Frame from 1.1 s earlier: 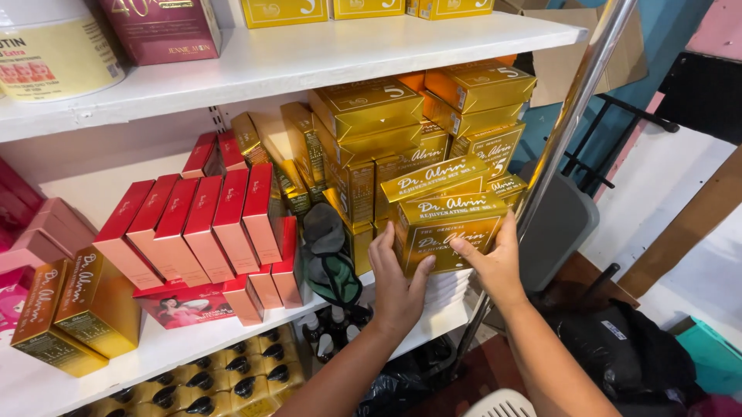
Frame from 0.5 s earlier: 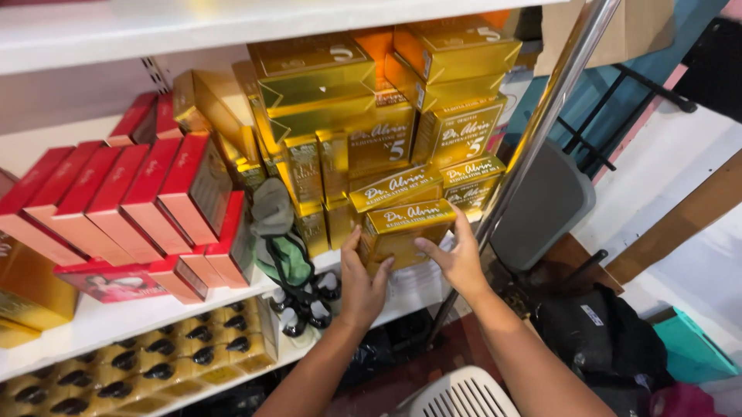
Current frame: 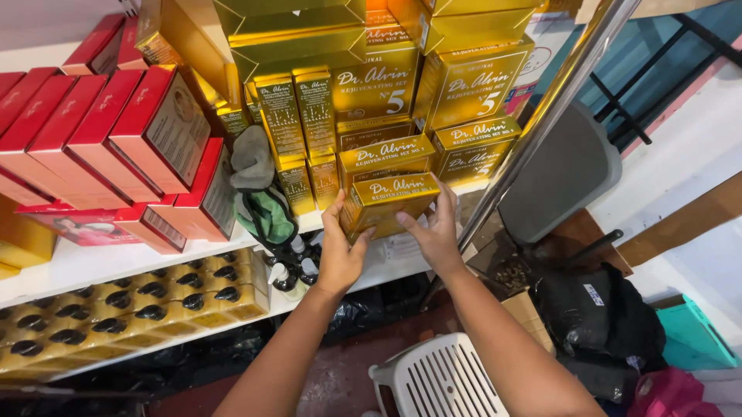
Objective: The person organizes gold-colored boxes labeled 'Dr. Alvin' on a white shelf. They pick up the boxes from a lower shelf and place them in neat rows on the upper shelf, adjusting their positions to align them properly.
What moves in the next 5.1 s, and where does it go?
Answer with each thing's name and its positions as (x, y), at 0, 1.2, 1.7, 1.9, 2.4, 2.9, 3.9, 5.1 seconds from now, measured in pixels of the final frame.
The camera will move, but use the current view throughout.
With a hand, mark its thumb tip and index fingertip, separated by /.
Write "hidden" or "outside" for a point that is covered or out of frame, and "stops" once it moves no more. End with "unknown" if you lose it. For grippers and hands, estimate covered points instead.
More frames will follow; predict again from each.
gold Dr. Alvin No. 5 box: (392, 204) (389, 204) (393, 196) (392, 194) (391, 193) (398, 191) (401, 125) (401, 132)
gold Dr. Alvin No. 5 box: (386, 164) (375, 160) (382, 194) stops
left hand: (370, 230)/(342, 198) (369, 228)/(343, 196) (373, 223)/(348, 180) (372, 221)/(349, 182) (371, 222)/(346, 189) (379, 220)/(350, 183) (372, 154)/(335, 117) (385, 99)/(377, 100)
right hand: (400, 213)/(427, 174) (398, 211)/(420, 177) (403, 205)/(426, 173) (402, 202)/(426, 171) (402, 204)/(425, 164) (409, 200)/(432, 161) (412, 135)/(454, 88) (371, 156)/(392, 114)

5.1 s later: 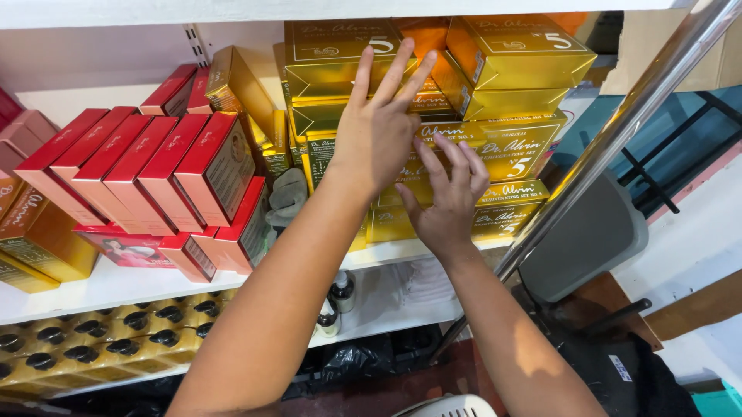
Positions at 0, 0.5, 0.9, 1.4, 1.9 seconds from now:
gold Dr. Alvin No. 5 box: (427, 162) (423, 164) (422, 158) (432, 147) (438, 143)
left hand: (414, 132)/(405, 132) (411, 129)/(408, 122) (415, 120)/(404, 119) (424, 127)/(429, 108) (414, 124)/(431, 60)
right hand: (395, 183)/(420, 145) (394, 184)/(416, 144) (392, 170)/(413, 130) (399, 182)/(438, 131) (410, 164)/(451, 113)

